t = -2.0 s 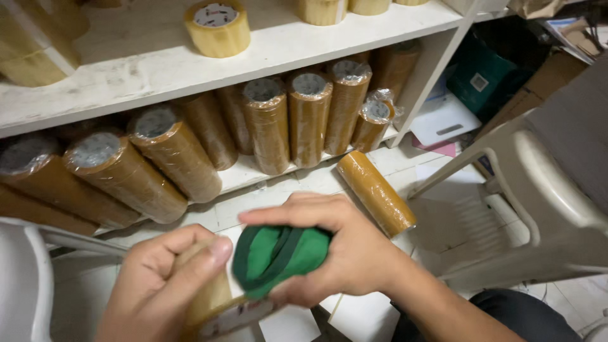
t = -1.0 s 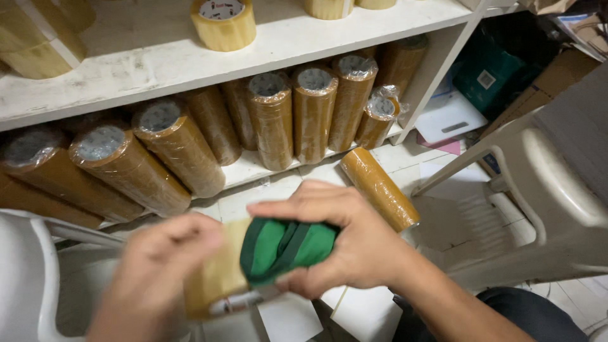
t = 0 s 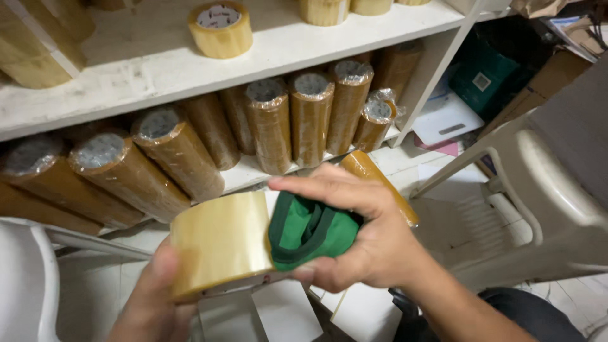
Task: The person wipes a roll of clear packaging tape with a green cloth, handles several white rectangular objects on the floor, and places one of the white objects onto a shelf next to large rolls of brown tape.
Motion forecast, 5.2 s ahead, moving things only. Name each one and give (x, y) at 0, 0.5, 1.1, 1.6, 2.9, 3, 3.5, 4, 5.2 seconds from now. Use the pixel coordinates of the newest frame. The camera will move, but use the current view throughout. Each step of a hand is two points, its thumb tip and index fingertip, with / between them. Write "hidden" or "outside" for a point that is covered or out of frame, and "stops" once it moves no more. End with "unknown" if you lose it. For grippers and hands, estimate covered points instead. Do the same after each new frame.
clear packaging tape roll: (226, 245) (232, 243) (240, 229) (197, 225) (217, 237) (219, 230) (256, 150) (258, 85) outside
green cloth: (312, 231) (315, 233) (352, 227) (369, 282) (355, 272) stops
left hand: (173, 255)/(221, 221) (204, 255)/(236, 212) (175, 265)/(203, 223) (131, 274)/(165, 213) (165, 299)/(194, 231) (149, 286)/(195, 228) (204, 166)/(226, 154) (228, 116)/(230, 84) outside
right hand: (298, 280)/(276, 190) (298, 277)/(280, 192) (329, 210)/(312, 178) (333, 248)/(349, 253) (332, 248)/(343, 234) (328, 233)/(334, 220) (324, 168)/(309, 110) (317, 67)/(312, 44) (346, 7)/outside

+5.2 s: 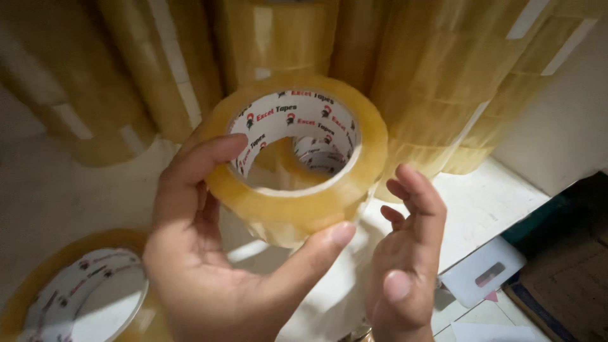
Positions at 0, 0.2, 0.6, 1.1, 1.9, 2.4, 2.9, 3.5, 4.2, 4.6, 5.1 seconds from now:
clear packaging tape roll: (296, 157) (306, 151) (339, 127) (336, 124) (339, 120) hidden hidden hidden hidden hidden hidden
left hand: (343, 224)/(246, 149) (347, 200)/(266, 134) (383, 173)/(276, 84) (387, 171)/(269, 106) (339, 251)/(258, 169) outside outside outside outside outside unknown
right hand: (388, 287)/(409, 181) (384, 282)/(400, 181) (375, 273)/(396, 180) (371, 251)/(397, 172) (358, 220)/(397, 168) outside outside outside outside outside unknown

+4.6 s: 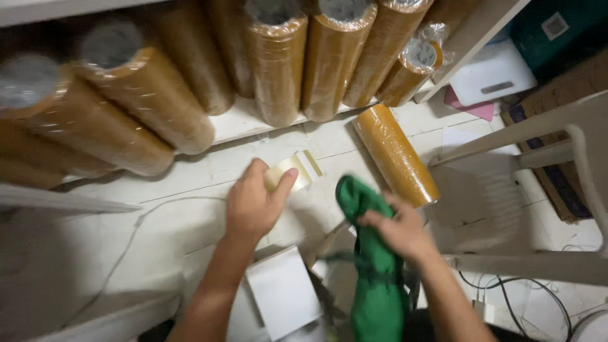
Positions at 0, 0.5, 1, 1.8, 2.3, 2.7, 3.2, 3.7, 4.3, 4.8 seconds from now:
green cloth: (373, 261) (303, 268) (334, 279) (300, 260) (318, 273) (353, 286) (359, 278) (391, 278) (412, 281) (396, 275)
clear packaging tape roll: (293, 173) (236, 235) (260, 262) (274, 286) (280, 288) (295, 274) (295, 299) (319, 291) (337, 313) (325, 314)
left hand: (294, 178)/(269, 184) (275, 258)/(212, 245) (249, 290)/(215, 281) (264, 216)/(239, 276) (245, 215)/(249, 273) (178, 219)/(235, 291) (304, 250)/(270, 305) (297, 253)/(311, 268) (284, 258)/(285, 315) (279, 260)/(276, 316)
right hand: (365, 224)/(371, 204) (291, 268)/(280, 220) (326, 237)/(298, 194) (272, 272)/(293, 258) (264, 284)/(261, 250) (353, 190)/(326, 220) (324, 240)/(352, 269) (343, 234)/(365, 262) (362, 241)/(381, 267) (368, 215)/(348, 232)

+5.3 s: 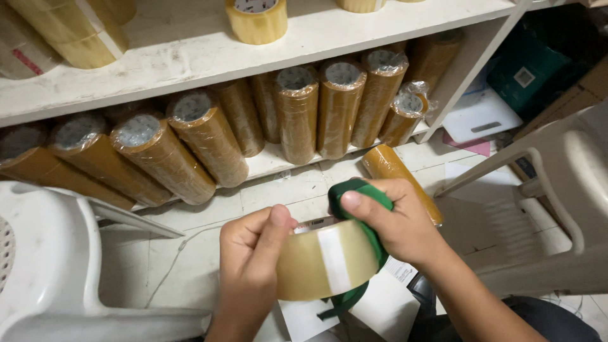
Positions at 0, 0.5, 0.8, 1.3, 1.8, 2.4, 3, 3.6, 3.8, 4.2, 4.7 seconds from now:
green cloth: (366, 223) (362, 218) (373, 218) (367, 214) (364, 214) (377, 205) (384, 213) (390, 212) (383, 205) (387, 219) (388, 225)
clear packaging tape roll: (325, 258) (327, 256) (331, 250) (325, 264) (326, 264) (337, 267) (322, 258) (326, 266) (330, 263) (316, 251) (321, 252)
left hand: (284, 213)/(290, 255) (294, 218)/(291, 259) (288, 201)/(304, 248) (257, 210)/(288, 263) (320, 238)/(308, 275) (332, 244)/(319, 275) (305, 228)/(294, 269) (256, 220)/(281, 267) (268, 219)/(291, 258) (265, 213)/(292, 231) (308, 235)/(312, 239)
right hand: (345, 202)/(351, 228) (344, 200)/(350, 223) (353, 192)/(386, 224) (357, 195)/(345, 232) (343, 207)/(356, 234) (354, 197)/(363, 231) (374, 199)/(366, 219) (388, 236)/(342, 231) (382, 232)/(351, 230) (372, 259)/(340, 202) (353, 271)/(356, 235)

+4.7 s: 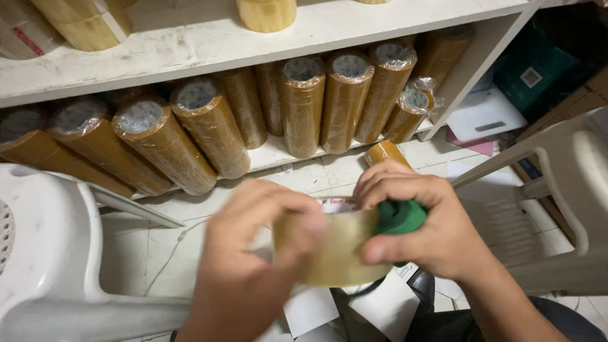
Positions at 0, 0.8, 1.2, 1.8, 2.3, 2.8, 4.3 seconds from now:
green cloth: (399, 219) (406, 228) (386, 222) (380, 222) (398, 217) (408, 214) (385, 198)
clear packaging tape roll: (331, 243) (339, 273) (334, 254) (338, 253) (346, 264) (358, 284) (345, 243)
left hand: (320, 225)/(322, 230) (310, 236)/(302, 269) (337, 230)/(329, 248) (330, 212)/(319, 251) (325, 215)/(303, 263) (306, 241)/(311, 277) (329, 219)/(335, 229)
right hand: (362, 263)/(364, 227) (395, 275)/(367, 250) (352, 259)/(359, 238) (347, 240)/(355, 232) (379, 226)/(371, 244) (405, 221)/(389, 253) (344, 203)/(371, 214)

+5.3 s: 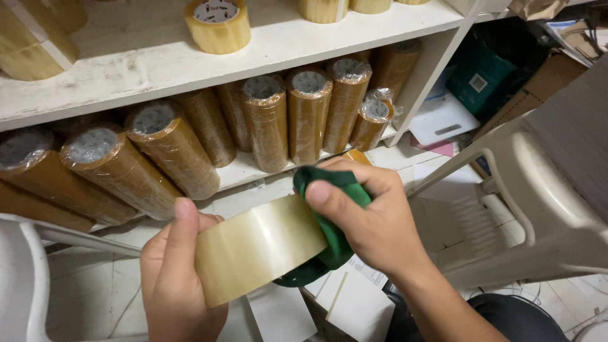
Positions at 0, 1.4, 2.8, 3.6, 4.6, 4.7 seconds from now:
green cloth: (333, 219) (313, 230) (335, 223) (293, 240) (329, 249) (328, 244)
clear packaging tape roll: (261, 249) (269, 277) (270, 224) (249, 242) (262, 244) (255, 235)
left hand: (181, 209)/(225, 255) (251, 247)/(256, 273) (300, 241)/(269, 234) (242, 218)/(245, 233) (246, 215)/(255, 231) (242, 213)/(249, 220)
right hand: (312, 192)/(310, 200) (271, 259)/(294, 248) (326, 200)/(317, 176) (275, 219)/(279, 181) (306, 211)/(307, 213) (317, 190)/(308, 174)

